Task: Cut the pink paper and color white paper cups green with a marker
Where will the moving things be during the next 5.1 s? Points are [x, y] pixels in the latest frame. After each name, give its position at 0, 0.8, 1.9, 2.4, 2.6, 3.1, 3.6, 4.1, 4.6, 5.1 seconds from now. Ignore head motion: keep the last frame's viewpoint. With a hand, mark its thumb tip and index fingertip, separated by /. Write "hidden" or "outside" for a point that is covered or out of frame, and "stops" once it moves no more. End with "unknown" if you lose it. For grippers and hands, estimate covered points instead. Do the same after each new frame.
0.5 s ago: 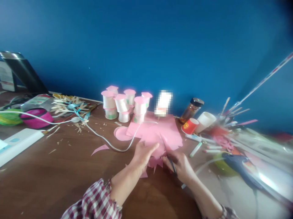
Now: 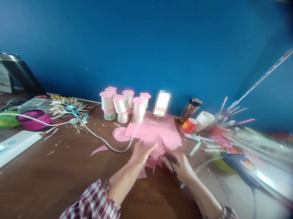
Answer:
right hand: [161, 160]/[163, 163] [163, 155]/[164, 153] [162, 157]/[162, 163] stops

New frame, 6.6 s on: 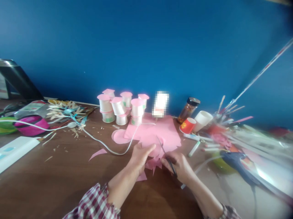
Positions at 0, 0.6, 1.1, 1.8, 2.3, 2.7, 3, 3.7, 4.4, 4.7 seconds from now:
right hand: [160, 160]/[165, 166] [160, 161]/[165, 166] [160, 161]/[166, 166] [162, 156]/[164, 156] [161, 160]/[164, 164] stops

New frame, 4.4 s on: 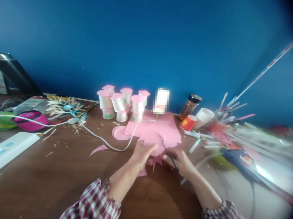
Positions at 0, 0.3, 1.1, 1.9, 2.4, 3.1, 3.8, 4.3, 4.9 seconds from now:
black-handled scissors: [167, 151] [167, 152] [170, 148] [180, 142] [179, 142] [181, 143] [191, 142] [192, 141] [189, 141]
pink paper circle: [154, 144] [154, 144] [154, 141] [113, 131] [121, 131] stops
bunch of pink paper scraps: [155, 161] [155, 161] [155, 161] [155, 161] [155, 161] [163, 163] [167, 161] [176, 153] [155, 135]
left hand: [161, 144]/[158, 142] [161, 144]/[158, 143] [158, 142]/[158, 143] [114, 132]/[113, 125] [123, 128]/[122, 128] [168, 180]/[163, 151] [166, 153]/[162, 158] [174, 151]/[171, 152] [155, 130]/[151, 129]
right hand: [161, 156]/[164, 161] [161, 157]/[165, 162] [164, 149]/[165, 153] [173, 144]/[172, 145] [172, 144]/[172, 146] [174, 144]/[173, 146] [184, 138]/[183, 143] [185, 139]/[184, 142] [182, 139]/[181, 142]

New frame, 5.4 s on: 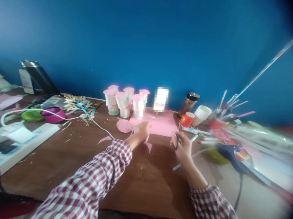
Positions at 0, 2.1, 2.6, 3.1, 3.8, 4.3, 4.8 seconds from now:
black-handled scissors: [178, 134] hidden [170, 135] [171, 138] [149, 153] [131, 163] [151, 156]
small triangular pink paper scrap: [149, 147] [149, 147] [149, 147] [131, 152] hidden hidden hidden

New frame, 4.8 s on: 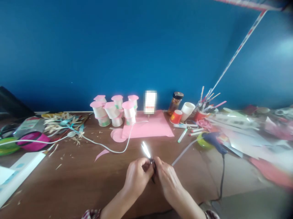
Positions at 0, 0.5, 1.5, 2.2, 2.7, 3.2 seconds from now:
black-handled scissors: [151, 160] [157, 150] [159, 164] [154, 165] [157, 160] [158, 149]
left hand: [152, 165]/[153, 168] [157, 150]/[157, 156] [160, 163]/[160, 168] [154, 163]/[156, 169] [156, 159]/[156, 163] [157, 147]/[157, 153]
right hand: [157, 169]/[152, 169] [162, 161]/[156, 147] [164, 130]/[162, 131] [147, 132]/[147, 135] unknown

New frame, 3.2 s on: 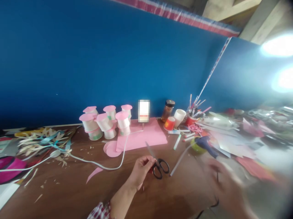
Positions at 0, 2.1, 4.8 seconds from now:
black-handled scissors: [157, 161] [157, 142] [157, 142]
left hand: [156, 159]/[156, 165] [139, 159]/[129, 146] [139, 160]/[132, 148]

